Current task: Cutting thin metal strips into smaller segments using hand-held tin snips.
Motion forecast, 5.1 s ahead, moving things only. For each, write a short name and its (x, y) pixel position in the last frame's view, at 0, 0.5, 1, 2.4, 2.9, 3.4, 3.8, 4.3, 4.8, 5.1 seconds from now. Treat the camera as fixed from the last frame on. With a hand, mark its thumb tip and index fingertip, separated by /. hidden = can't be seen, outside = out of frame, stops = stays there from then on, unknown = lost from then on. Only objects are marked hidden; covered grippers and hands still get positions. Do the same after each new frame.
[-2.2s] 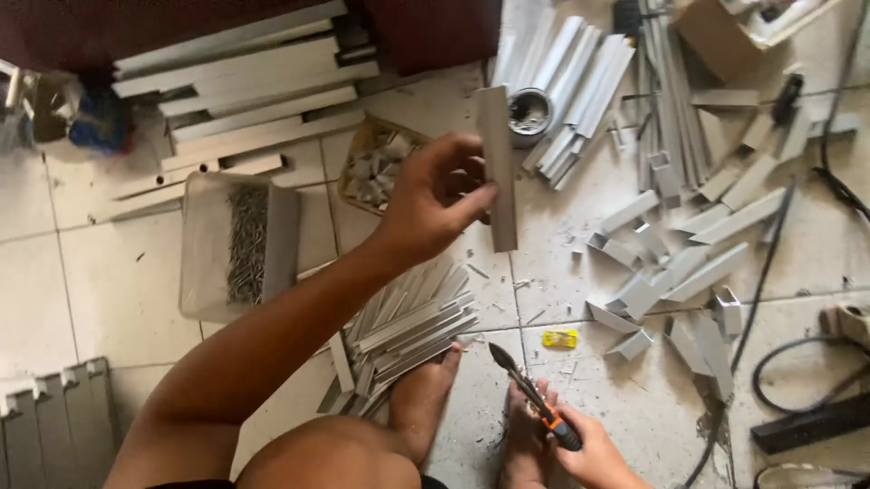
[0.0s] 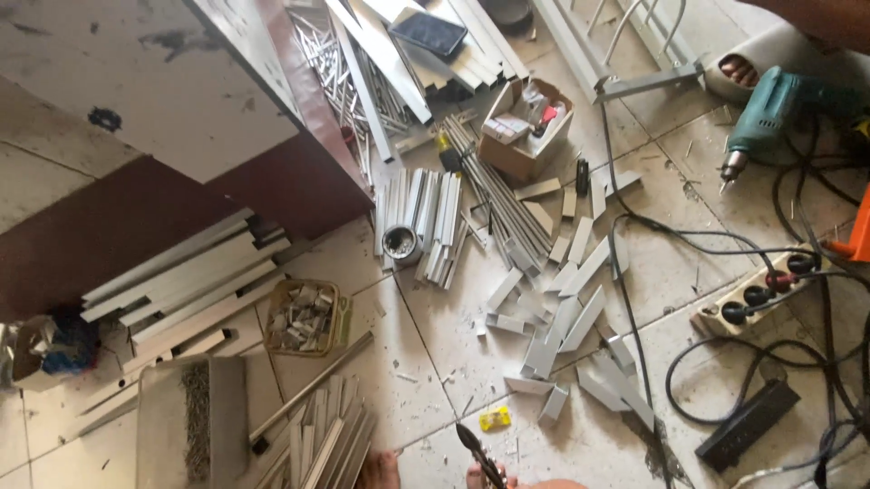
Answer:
orange and black tin snips: hidden hidden (462, 443) hidden (660, 303) (567, 280) (554, 310) (552, 301) (551, 327) (534, 336)
short aluminium strip: hidden hidden hidden hidden hidden hidden (446, 207) (440, 215) (420, 262) (434, 260)

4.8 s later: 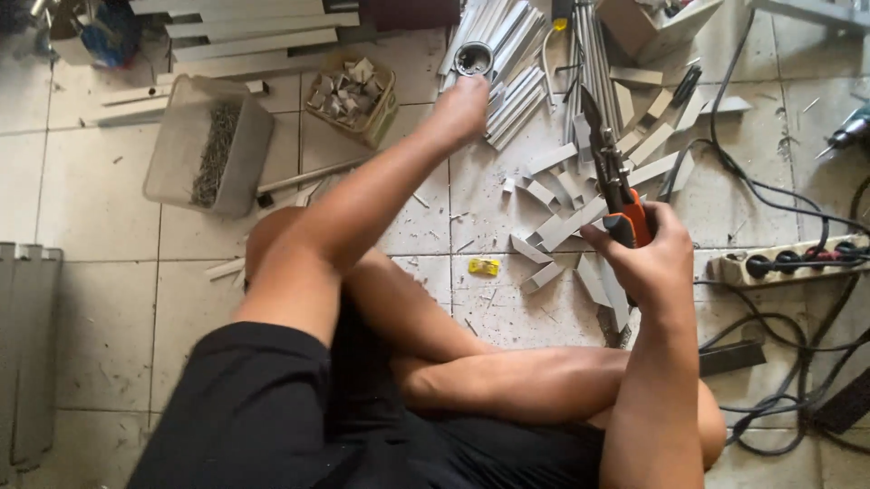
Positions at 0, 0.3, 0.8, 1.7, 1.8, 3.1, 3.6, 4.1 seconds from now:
orange and black tin snips: (613, 177) (593, 176) (592, 171) (557, 190) (561, 190) (640, 195) (639, 192) (644, 183)
short aluminium strip: (492, 98) (512, 95) (474, 98) (471, 152) (470, 154) (411, 205) hidden hidden
left hand: (466, 107)/(477, 101) (495, 99)/(487, 115) (436, 125)/(431, 113) (447, 165)/(474, 193) (447, 168)/(475, 194) (405, 194)/(413, 186) (414, 179)/(415, 180) (480, 139)/(471, 124)
right hand: (587, 228)/(623, 211) (571, 231)/(607, 209) (568, 230)/(602, 209) (542, 230)/(603, 196) (546, 228)/(612, 197) (603, 232)/(654, 231) (603, 232)/(634, 250) (605, 229)/(657, 221)

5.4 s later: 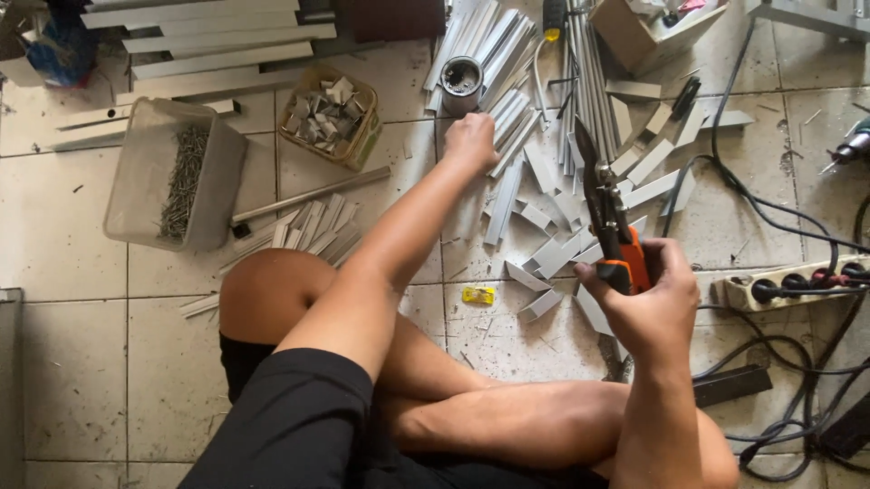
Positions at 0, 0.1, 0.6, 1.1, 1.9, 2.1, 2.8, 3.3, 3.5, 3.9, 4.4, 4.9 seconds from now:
orange and black tin snips: (608, 215) (610, 215) (599, 226) (547, 244) (547, 250) (581, 228) (622, 225) (636, 221) (634, 221) (609, 233) (678, 234) (664, 233)
short aluminium strip: hidden hidden (459, 210) (450, 237) (450, 240) (432, 215) hidden hidden hidden hidden hidden hidden
short aluminium strip: hidden hidden hidden hidden hidden hidden hidden hidden hidden (458, 254) (537, 215) (521, 196)
left hand: (486, 146)/(484, 137) (487, 145)/(483, 138) (458, 257)/(459, 239) (443, 283)/(446, 268) (445, 278)/(446, 265) (414, 263)/(425, 241) (439, 192)/(435, 184) (484, 163)/(480, 144) (496, 153)/(490, 140) (468, 217)/(462, 236) (506, 248)/(516, 237) (520, 201)/(529, 198)
right hand: (581, 268)/(628, 251) (586, 267)/(630, 249) (580, 278)/(649, 241) (549, 279)/(605, 251) (549, 282)/(590, 257) (578, 268)/(611, 267) (606, 279)/(653, 268) (619, 271)/(664, 261) (616, 272)/(664, 258) (599, 280)/(651, 254) (636, 276)/(695, 268) (628, 276)/(686, 262)

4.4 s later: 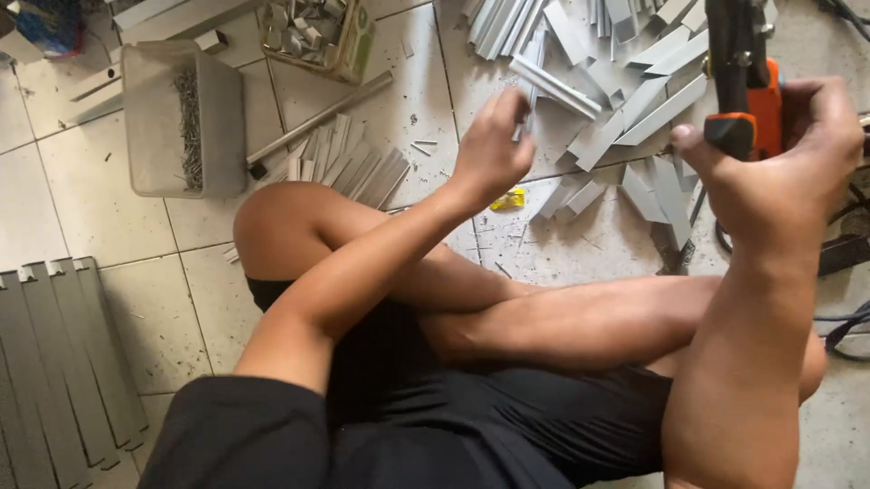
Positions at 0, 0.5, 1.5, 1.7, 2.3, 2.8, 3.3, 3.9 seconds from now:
orange and black tin snips: (738, 61) (718, 61) (646, 75) (612, 97) (536, 131) (531, 130) (542, 135) (684, 65)
short aluminium strip: (555, 86) (540, 75) (428, 135) (423, 141) (375, 119) (420, 151) (412, 144) (374, 174)
left hand: (523, 134)/(532, 117) (540, 81)/(550, 76) (430, 130)/(433, 123) (427, 135)/(427, 136) (378, 120)/(372, 107) (426, 157)/(428, 142) (419, 153)/(423, 140) (369, 160)/(368, 147)
right hand: (681, 130)/(763, 105) (669, 131)/(749, 96) (617, 154)/(685, 116) (595, 162)/(656, 123) (545, 186)/(591, 125) (551, 179)/(598, 118) (581, 163)/(614, 135) (663, 133)/(727, 108)

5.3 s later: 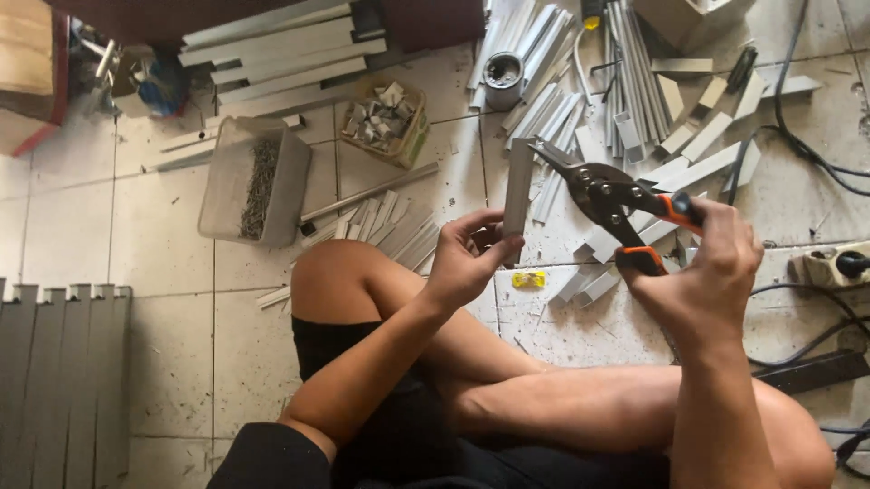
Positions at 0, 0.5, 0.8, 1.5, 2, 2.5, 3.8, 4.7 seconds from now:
orange and black tin snips: (614, 200) (605, 200) (606, 205) (684, 177) (678, 177) (674, 176) (624, 200) (621, 185)
short aluminium strip: (552, 183) (552, 183) (552, 183) (552, 183) (552, 183) (540, 185) (520, 200) (494, 188)
left hand: (522, 240)/(522, 215) (510, 246)/(511, 220) (506, 243)/(508, 218) (375, 242)/(369, 242) (564, 203)/(549, 185) (541, 202)/(533, 190) (529, 215)/(529, 199) (490, 207)/(495, 192)
right hand: (635, 251)/(685, 204) (621, 248)/(670, 209) (621, 250)/(661, 216) (688, 231)/(732, 219) (684, 232)/(724, 221) (685, 231)/(725, 223) (653, 253)/(705, 203) (629, 233)/(656, 225)

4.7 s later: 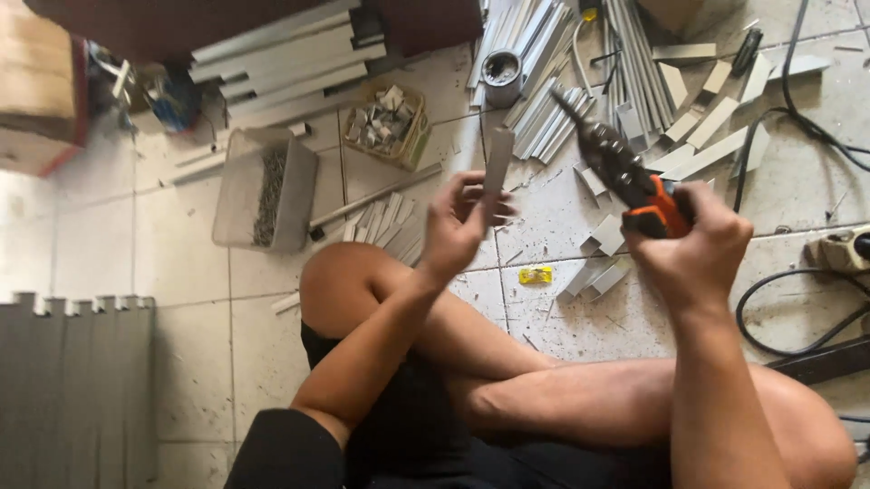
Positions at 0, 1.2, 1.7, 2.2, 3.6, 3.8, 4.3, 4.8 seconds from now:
orange and black tin snips: (623, 171) (686, 147) (675, 154) (623, 165) (668, 151) (667, 148) (685, 148) (675, 145)
short aluminium strip: hidden hidden (535, 113) (529, 138) (446, 217) (422, 238) hidden hidden
left hand: (491, 200)/(495, 184) (546, 148)/(544, 153) (529, 138)/(528, 125) (529, 181)/(532, 161) (420, 210)/(428, 216) (392, 246)/(397, 238) (516, 142)/(493, 136) (523, 139)/(488, 133)
right hand: (633, 220)/(660, 210) (690, 209)/(726, 200) (674, 215)/(714, 195) (648, 219)/(694, 178) (675, 203)/(709, 200) (674, 201)/(711, 186) (685, 202)/(727, 186) (680, 203)/(719, 192)

